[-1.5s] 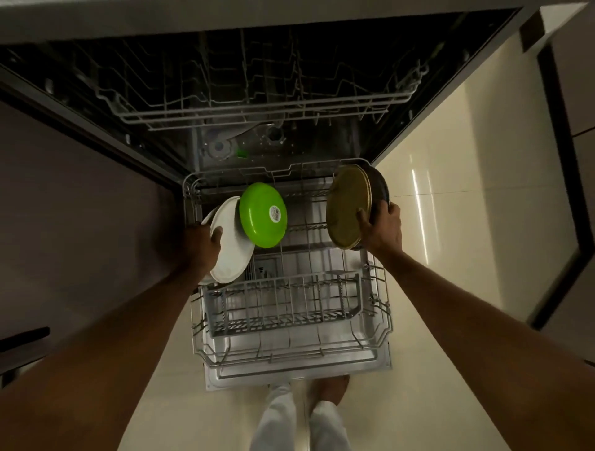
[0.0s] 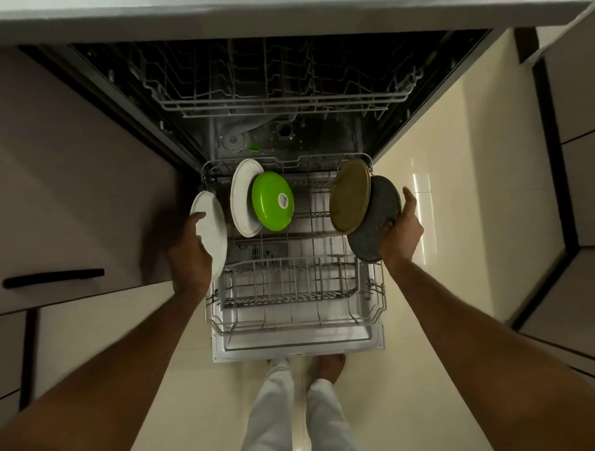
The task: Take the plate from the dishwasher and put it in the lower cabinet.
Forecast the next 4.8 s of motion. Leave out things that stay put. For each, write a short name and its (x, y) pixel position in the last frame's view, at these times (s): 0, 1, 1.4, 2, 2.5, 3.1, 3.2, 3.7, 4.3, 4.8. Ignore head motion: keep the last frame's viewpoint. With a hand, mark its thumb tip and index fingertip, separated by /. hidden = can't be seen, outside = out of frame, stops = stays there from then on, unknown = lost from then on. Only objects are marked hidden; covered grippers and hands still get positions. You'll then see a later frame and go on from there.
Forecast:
white plate: (209, 234) (246, 303) (199, 361) (67, 424) outside outside outside (44, 118) (64, 91) (64, 78)
gray speckled plate: (375, 219) (293, 296) (255, 364) (112, 407) outside (4, 154) (11, 150) (59, 117) (65, 91) (67, 81)
left hand: (196, 242)/(199, 215) (240, 333)/(261, 304) (182, 384)/(202, 369) (40, 449)/(63, 424) outside outside outside outside/(2, 112) (19, 121)/(10, 80) (23, 104)/(6, 69)
right hand: (394, 215)/(406, 191) (306, 311)/(302, 295) (263, 385)/(250, 370) (120, 435)/(95, 418) (10, 376)/outside (3, 179)/outside (3, 172)/outside (52, 138)/(36, 123) (41, 130)/(44, 91) (43, 127)/(52, 77)

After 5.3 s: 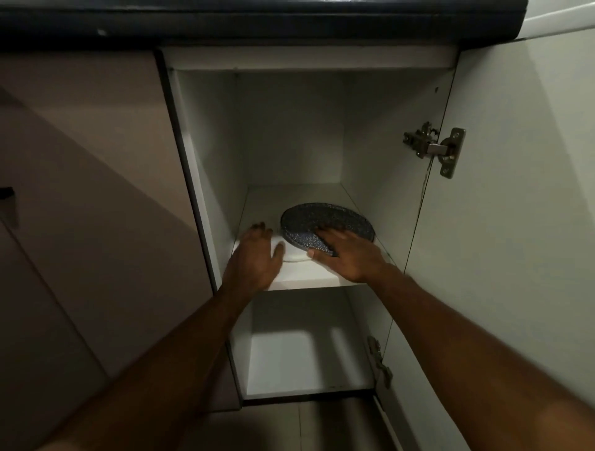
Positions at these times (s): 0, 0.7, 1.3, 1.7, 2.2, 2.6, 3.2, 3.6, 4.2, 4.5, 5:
white plate: (286, 242) (282, 211) (279, 202) (278, 200) (275, 196) (275, 196) (275, 196) (275, 196) hidden hidden hidden
gray speckled plate: (326, 229) (318, 203) (313, 195) (312, 193) (309, 193) (317, 186) stops
left hand: (279, 245)/(272, 234) (281, 222)/(272, 214) (282, 217)/(274, 201) (284, 215)/(270, 194) (279, 212)/(265, 187) (285, 229)/(270, 220) (297, 320)/(281, 284) outside/(285, 391) unknown
right hand: (310, 251)/(316, 227) (312, 221)/(312, 212) (322, 210)/(323, 198) (322, 207)/(325, 190) (316, 202)/(331, 184) (325, 231)/(334, 219) (328, 300)/(331, 269) outside/(374, 396) unknown

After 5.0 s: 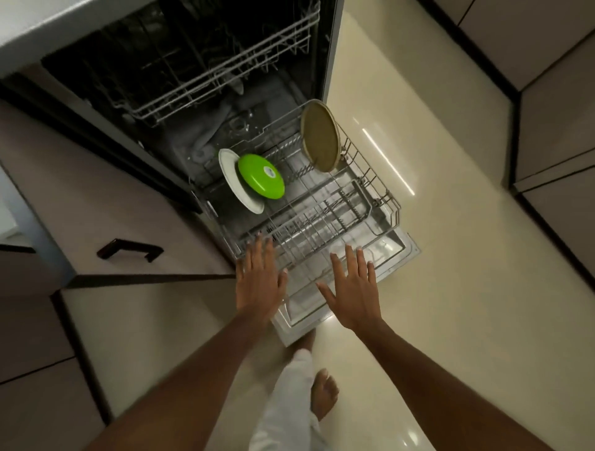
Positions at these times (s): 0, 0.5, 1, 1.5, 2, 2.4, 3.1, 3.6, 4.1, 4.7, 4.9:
white plate: (238, 182) (238, 182) (238, 179) (236, 182) (266, 206) (259, 238) (236, 367) (96, 409) outside outside (14, 216)
tan speckled plate: (320, 136) (320, 136) (315, 132) (319, 142) (303, 172) (305, 230) (284, 350) (134, 385) outside (38, 195) (48, 191)
left hand: (283, 273)/(265, 240) (256, 199)/(227, 169) (232, 170)/(223, 172) (232, 179)/(228, 190) (257, 218)/(270, 200) (268, 244)/(277, 232) (242, 374)/(256, 359) (97, 421)/(106, 395) outside outside (1, 217)/outside
right hand: (318, 282)/(335, 254) (310, 183)/(318, 153) (312, 122)/(323, 103) (325, 136)/(322, 136) (329, 177)/(306, 162) (323, 239)/(298, 226) (297, 369)/(282, 353) (151, 394)/(137, 384) (30, 273)/(3, 265) (65, 196)/(42, 188) (66, 200)/(46, 184)

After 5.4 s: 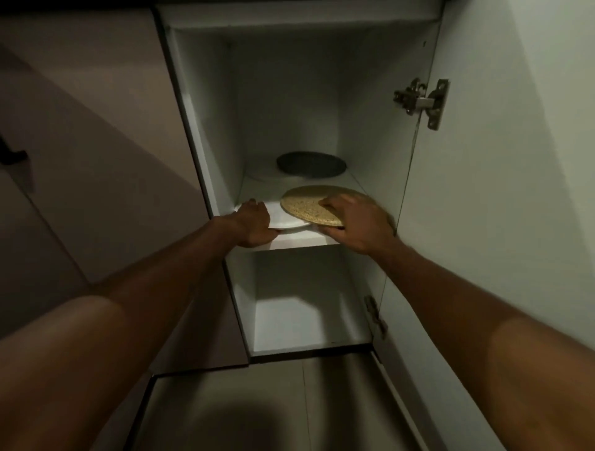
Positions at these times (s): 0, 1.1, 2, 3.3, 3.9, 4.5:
white plate: (275, 214) (279, 206) (278, 204) (275, 198) stops
tan speckled plate: (327, 206) (324, 197) (321, 194) stops
left hand: (280, 226)/(262, 204) (280, 204)/(266, 199) (286, 201)/(265, 189) outside/(291, 422) unknown
right hand: (314, 226)/(322, 201) (304, 208)/(327, 190) (308, 205)/(322, 185) outside/(424, 442) outside outside

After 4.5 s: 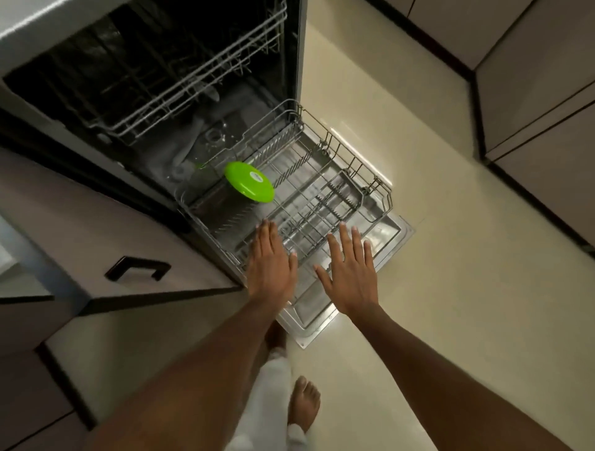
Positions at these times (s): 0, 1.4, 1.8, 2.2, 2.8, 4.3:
green plastic plate: (249, 181) (256, 182) (293, 191) (306, 234) (256, 368) (116, 252)
left hand: (293, 252)/(269, 222) (239, 185)/(229, 193) (267, 200)/(264, 194) (256, 227)/(274, 230) (227, 367)/(231, 368) (121, 265)/(98, 257)
right hand: (317, 262)/(334, 235) (287, 164)/(302, 163) (303, 178)/(304, 175) (319, 225)/(320, 221) (268, 356)/(271, 346) (122, 258)/(128, 238)

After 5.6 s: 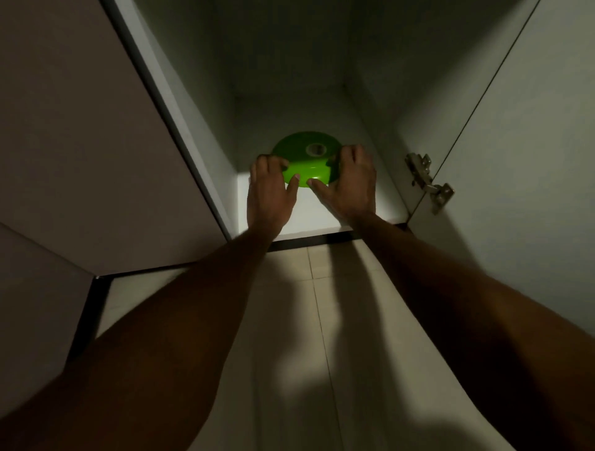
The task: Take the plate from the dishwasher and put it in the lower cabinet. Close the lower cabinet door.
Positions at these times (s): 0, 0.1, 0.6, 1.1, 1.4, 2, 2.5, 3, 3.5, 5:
green plastic plate: (308, 159) (307, 158) (301, 134) (302, 135) (302, 135) (302, 135) (302, 135) hidden hidden hidden
left hand: (297, 174)/(285, 166) (299, 177)/(291, 167) (301, 174)/(286, 146) (290, 177)/(276, 165) (302, 192)/(285, 170) (311, 317)/(282, 247) unknown
right hand: (311, 181)/(335, 165) (312, 180)/(325, 173) (309, 172)/(314, 146) (310, 171)/(331, 160) (312, 182)/(328, 162) (329, 289)/(357, 227) unknown

